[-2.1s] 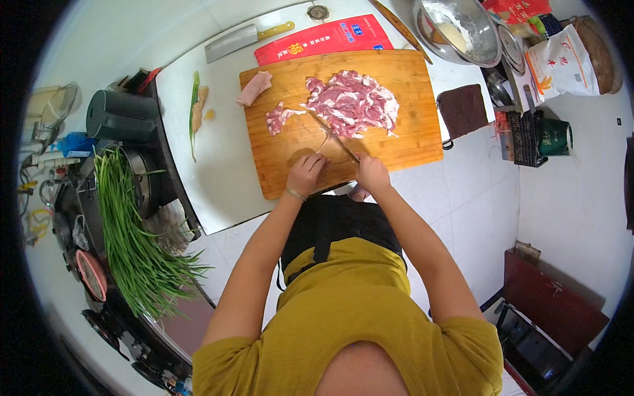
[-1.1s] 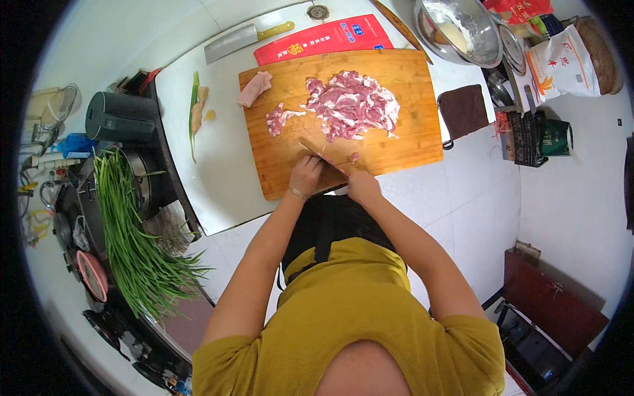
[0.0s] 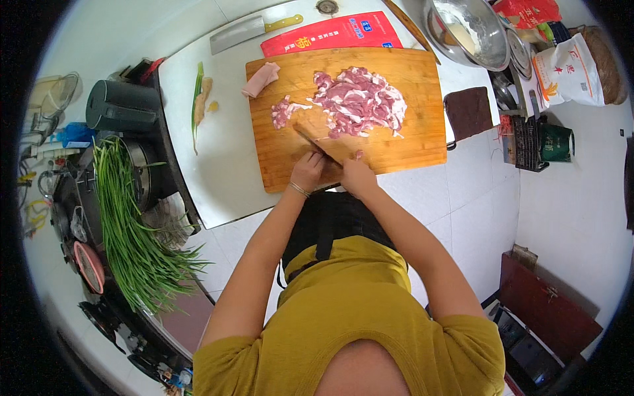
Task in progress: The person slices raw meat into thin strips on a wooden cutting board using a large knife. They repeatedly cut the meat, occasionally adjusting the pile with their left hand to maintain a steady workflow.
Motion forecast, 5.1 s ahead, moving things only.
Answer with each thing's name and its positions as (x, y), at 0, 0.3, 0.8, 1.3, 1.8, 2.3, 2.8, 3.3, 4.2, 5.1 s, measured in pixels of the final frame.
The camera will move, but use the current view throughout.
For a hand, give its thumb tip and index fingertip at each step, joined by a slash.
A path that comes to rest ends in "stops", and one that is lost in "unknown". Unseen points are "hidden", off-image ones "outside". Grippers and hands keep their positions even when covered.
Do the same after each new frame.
large dark kitchen knife: (321, 145) (318, 142) (347, 134) (335, 141) (327, 137) (340, 152) (345, 152) (330, 150) (341, 147) (336, 155)
small bunch of raw meat strips: hidden hidden (324, 156) (326, 147) (330, 143) (332, 145) (327, 148) (322, 150) (330, 150) hidden
left hand: (320, 165)/(323, 159) (323, 167)/(327, 159) (323, 158)/(320, 156) (323, 159)/(322, 151) (327, 154)/(329, 147) (329, 157)/(330, 151) (328, 156)/(330, 151) (317, 161)/(321, 153) (327, 160)/(330, 151) (325, 161)/(328, 155)
right hand: (347, 173)/(346, 168) (343, 170)/(343, 169) (361, 158)/(367, 158) (363, 167)/(361, 160) (353, 164)/(354, 163) (364, 178)/(365, 170) (367, 176)/(368, 173) (354, 175)/(353, 169) (363, 173)/(364, 169) (361, 178)/(362, 174)

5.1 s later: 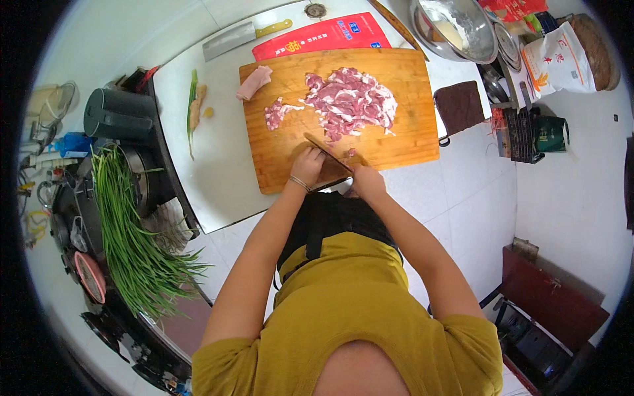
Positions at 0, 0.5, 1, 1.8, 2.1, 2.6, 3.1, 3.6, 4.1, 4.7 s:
large dark kitchen knife: (331, 155) (327, 157) (328, 157) (352, 139) (369, 137) (365, 138) (369, 135) (370, 140) (367, 145) (398, 165)
small bunch of raw meat strips: hidden hidden hidden hidden hidden hidden hidden hidden (338, 121) (313, 144)
left hand: (321, 161)/(323, 156) (317, 166)/(320, 160) (317, 167)/(319, 160) (318, 162)/(328, 152) (331, 144)/(339, 134) (286, 128)/(288, 118) (355, 166)/(359, 160) (291, 117)/(290, 107) (332, 130)/(333, 125) (309, 147)/(306, 142)
right hand: (357, 178)/(357, 173) (350, 178)/(349, 173) (353, 184)/(351, 179) (369, 167)/(371, 164) (377, 166)/(382, 163) (374, 165)/(378, 161) (378, 164)/(382, 159) (377, 166)/(382, 163) (375, 171)/(379, 168) (417, 193)/(423, 193)

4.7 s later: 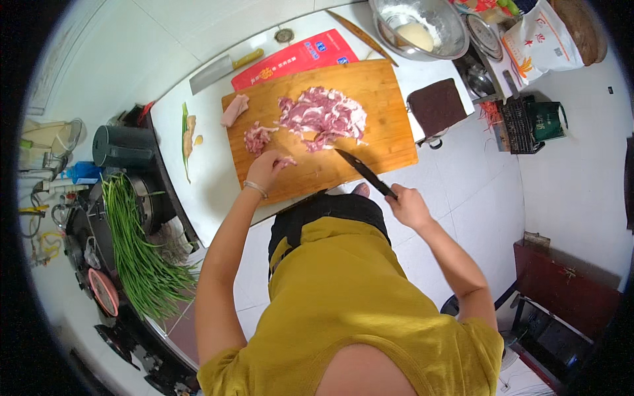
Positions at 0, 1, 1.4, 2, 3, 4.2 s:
large dark kitchen knife: (367, 173) (310, 159) (302, 159) (308, 160) (297, 155) (311, 168)
small bunch of raw meat strips: (288, 161) (305, 152) (299, 152) (306, 156) (299, 150) (300, 155)
left hand: (285, 164)/(282, 161) (301, 166)/(305, 156) (297, 169)/(303, 160) (298, 171)/(306, 162) stops
right hand: (388, 198)/(395, 198) (333, 181)/(334, 178) (324, 177)/(327, 176) (330, 179)/(331, 178) (319, 179)/(322, 176) (331, 189)/(334, 188)

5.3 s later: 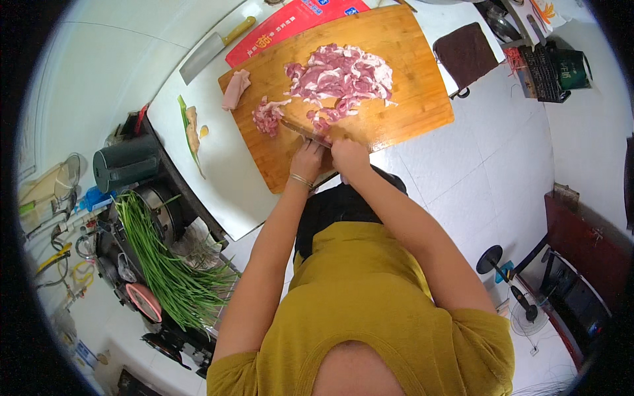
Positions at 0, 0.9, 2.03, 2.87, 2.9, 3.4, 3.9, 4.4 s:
large dark kitchen knife: (308, 134) (302, 130) (309, 128) (319, 139) (319, 139) (323, 143) (349, 125) (359, 116)
small bunch of raw meat strips: (317, 139) (313, 136) (311, 137) (311, 137) (311, 137) (307, 135) (304, 132) hidden
left hand: (320, 152)/(323, 144) (317, 152)/(320, 144) (313, 153)/(315, 146) (313, 148)/(314, 143) (313, 148)/(314, 143) (314, 148)/(314, 139) (337, 146)/(334, 136) (300, 112)/(302, 103)
right hand: (339, 152)/(341, 148) (331, 143)/(333, 141) (339, 148)/(340, 143) (350, 161)/(351, 157) (349, 163)/(351, 158) (350, 166)/(352, 157) (368, 151)/(373, 151) (372, 147)/(377, 142)

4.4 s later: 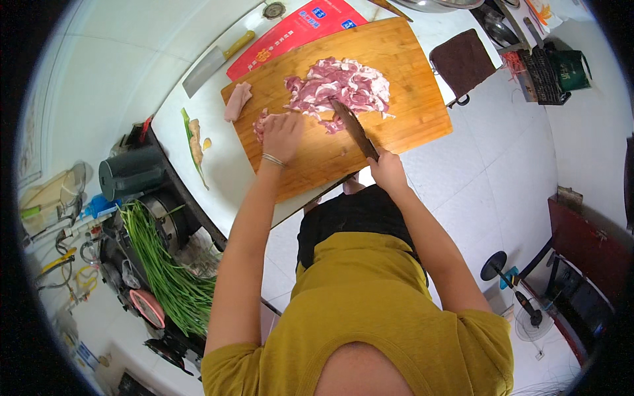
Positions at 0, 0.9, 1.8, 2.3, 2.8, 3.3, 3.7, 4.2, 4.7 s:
large dark kitchen knife: (356, 130) (335, 147) (341, 147) (336, 150) (336, 150) (332, 153) (337, 157) (355, 131) (355, 131)
small bunch of raw meat strips: hidden (330, 141) (331, 143) (335, 152) (335, 152) (315, 150) (315, 148) hidden hidden
left hand: (298, 128)/(300, 119) (327, 158)/(329, 150) (329, 160)/(332, 154) (330, 162)/(332, 154) (329, 165)/(331, 156) (326, 165)/(328, 160) (326, 164)/(328, 157) (336, 149)/(342, 138) (330, 164)/(332, 158)
right hand: (369, 160)/(374, 156) (364, 171)/(366, 169) (368, 169)/(372, 165) (366, 175)/(367, 171) (368, 175)/(369, 171) (358, 180)/(361, 175) (365, 180)/(366, 177) (369, 157)/(375, 154) (368, 159)/(373, 153)

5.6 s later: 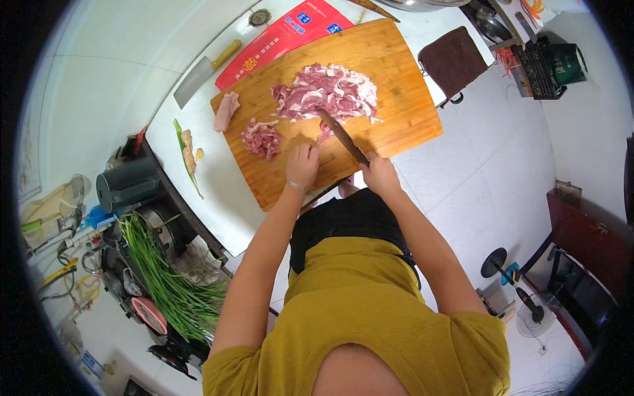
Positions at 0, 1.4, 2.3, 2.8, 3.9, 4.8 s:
large dark kitchen knife: (345, 139) (338, 155) (310, 137) (330, 141) (343, 139) (331, 156)
small bunch of raw meat strips: (322, 139) (330, 146) (326, 147) (321, 150) (324, 149) (325, 154)
left hand: (316, 153)/(314, 150) (324, 163)/(327, 153) (322, 168)/(325, 160) (319, 164)/(322, 155) (322, 160)/(327, 151) (320, 165)/(321, 156)
right hand: (362, 165)/(368, 163) (366, 173)/(367, 170) (339, 155)/(342, 154) (359, 164)/(362, 161) (357, 152)/(360, 149) (359, 178)/(361, 175)

